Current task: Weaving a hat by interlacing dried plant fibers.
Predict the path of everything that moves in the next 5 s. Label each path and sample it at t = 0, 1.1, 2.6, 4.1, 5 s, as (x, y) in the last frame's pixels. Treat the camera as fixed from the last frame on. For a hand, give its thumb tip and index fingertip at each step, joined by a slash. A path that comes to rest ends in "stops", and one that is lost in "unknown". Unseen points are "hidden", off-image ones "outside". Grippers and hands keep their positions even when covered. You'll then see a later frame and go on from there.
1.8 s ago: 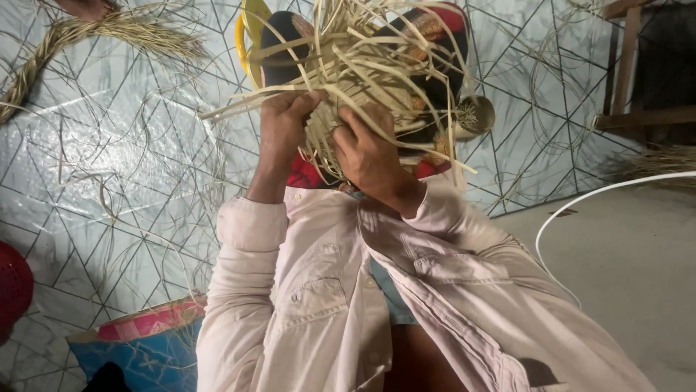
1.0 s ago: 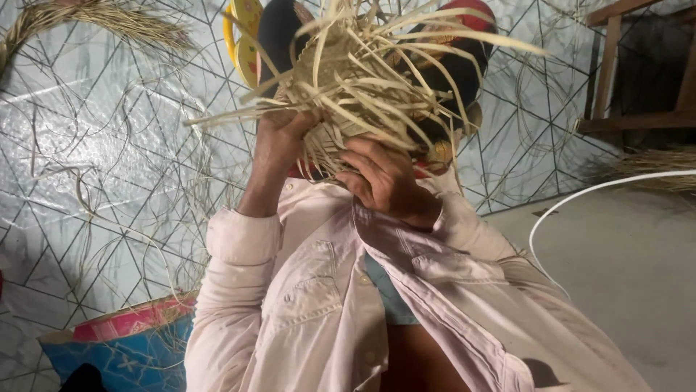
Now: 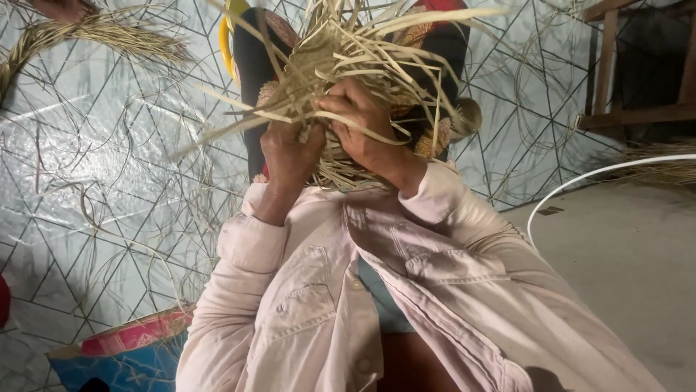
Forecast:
partly woven straw hat: (343, 87) (333, 95) (322, 98) (326, 103) (325, 103)
left hand: (317, 129)/(310, 134) (298, 119)/(294, 131) (282, 144)/(286, 131) (289, 133)/(283, 129) (287, 145)/(284, 121)
right hand: (331, 107)/(319, 105) (323, 116)/(307, 106) (300, 125)/(298, 124) (320, 114)/(325, 105) (330, 118)/(339, 120)

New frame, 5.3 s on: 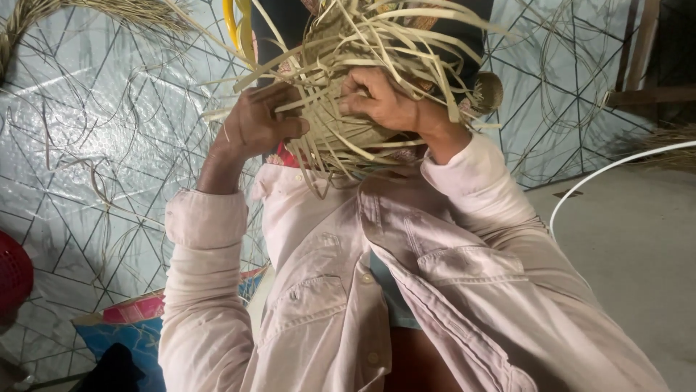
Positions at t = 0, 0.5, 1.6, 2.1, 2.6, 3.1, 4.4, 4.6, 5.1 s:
left hand: (303, 128)/(298, 115) (317, 123)/(307, 104) (329, 137)/(313, 98) (290, 113)/(295, 113) (298, 132)/(301, 125) (311, 126)/(319, 116) (319, 112)/(311, 114) (312, 117)/(310, 119) (315, 122)/(313, 116)
right hand: (344, 107)/(353, 104) (346, 94)/(350, 95) (354, 118)/(363, 104) (348, 114)/(330, 106) (302, 115)/(308, 112) (305, 107)/(291, 87) (342, 113)/(324, 112) (325, 98)/(329, 94) (316, 95)/(312, 95)

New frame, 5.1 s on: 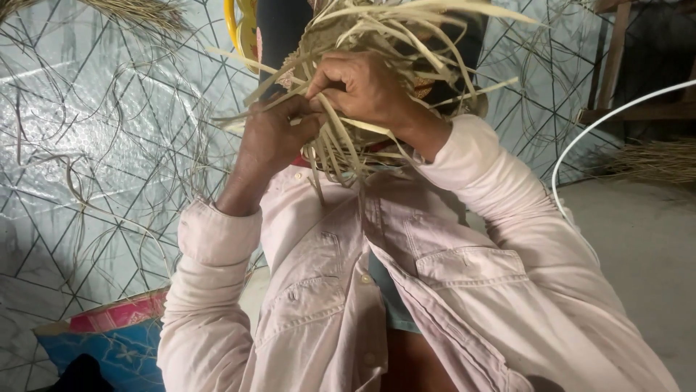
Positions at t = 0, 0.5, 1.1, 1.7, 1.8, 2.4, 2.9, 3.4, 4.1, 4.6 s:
left hand: (317, 123)/(315, 118) (314, 116)/(313, 85) (322, 132)/(322, 116) (315, 119)/(314, 120) (307, 118)/(314, 116) (308, 114)/(306, 122) (288, 127)/(292, 129) (312, 124)/(309, 129) (311, 127)/(315, 123) (314, 121)/(315, 121)
right hand: (320, 97)/(316, 96) (339, 133)/(344, 130) (320, 102)/(324, 107) (323, 143)/(320, 140) (325, 145)/(319, 140) (326, 147)/(319, 134) (333, 158)/(315, 148) (334, 162)/(310, 148) (335, 91)/(338, 103) (337, 132)/(351, 140)

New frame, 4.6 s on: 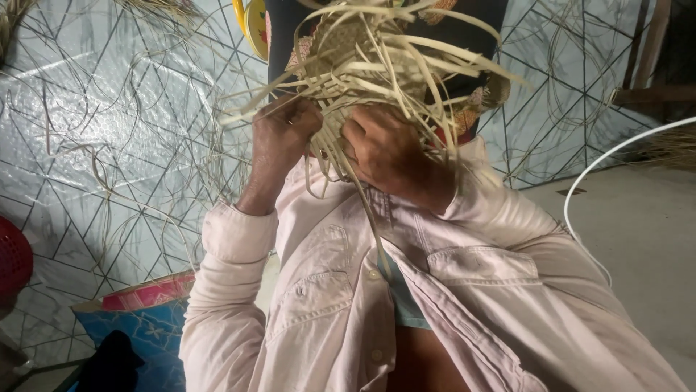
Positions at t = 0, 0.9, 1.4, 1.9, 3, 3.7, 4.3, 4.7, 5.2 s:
left hand: (320, 118)/(321, 117) (319, 113)/(321, 114) (342, 112)/(336, 118) (332, 112)/(329, 111) (319, 109)/(321, 105) (321, 101)/(322, 110) (317, 113)/(319, 108) (324, 109)/(324, 106) (328, 110)/(329, 108)
right hand: (344, 128)/(358, 136) (348, 144)/(347, 156) (324, 83)/(320, 90) (352, 95)/(343, 103) (364, 87)/(371, 96) (354, 75)/(364, 77) (340, 95)/(337, 99) (335, 96)/(344, 90) (323, 89)/(339, 85)

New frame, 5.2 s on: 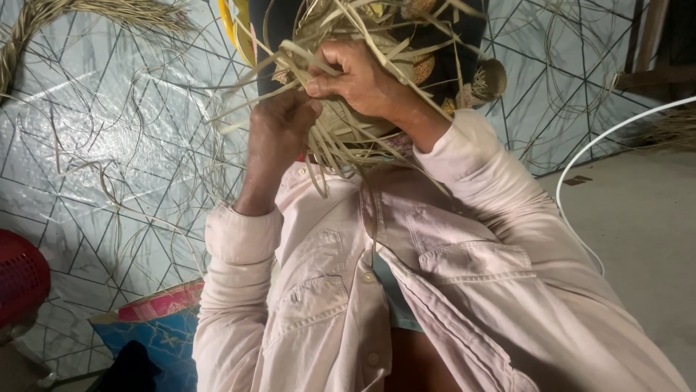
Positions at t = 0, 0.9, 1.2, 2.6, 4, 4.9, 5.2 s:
left hand: (313, 110)/(315, 108) (308, 106)/(312, 111) (317, 103)/(308, 114) (328, 107)/(327, 105) (320, 103)/(322, 88) (316, 111)/(323, 101) (322, 102)/(324, 88)
right hand: (307, 88)/(322, 83) (332, 138)/(342, 133) (334, 153)/(343, 143) (328, 98)/(332, 110) (323, 87)/(344, 87) (326, 100)/(333, 85) (330, 105)/(345, 108)

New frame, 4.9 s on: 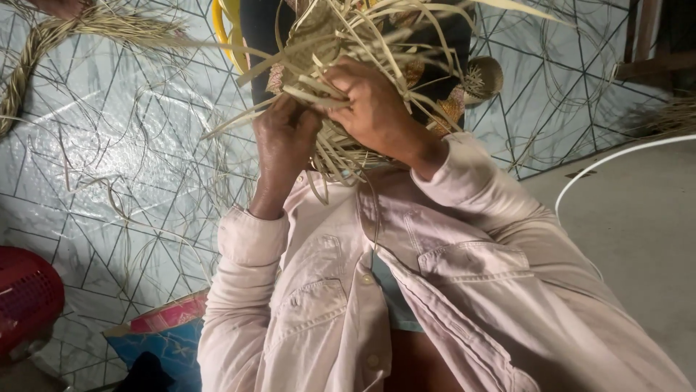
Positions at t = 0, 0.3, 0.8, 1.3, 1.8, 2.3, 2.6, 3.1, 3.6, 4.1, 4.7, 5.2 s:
left hand: (311, 117)/(317, 107) (318, 109)/(319, 94) (308, 104)/(312, 108) (314, 113)/(315, 122) (317, 111)/(315, 120) (319, 116)/(306, 123) (316, 114)/(309, 123) (333, 110)/(324, 126) (328, 114)/(315, 122) (334, 107)/(324, 99) (341, 89)/(327, 94) (331, 94)/(324, 104)
right hand: (320, 106)/(326, 92) (323, 111)/(339, 113) (337, 126)/(342, 110) (333, 118)/(346, 116) (347, 116)/(348, 119) (349, 119)/(345, 117) (346, 122)/(345, 116) (327, 97)/(341, 108) (345, 105)/(345, 89) (320, 65)/(327, 73) (361, 113)/(346, 113) (356, 109)/(364, 117)

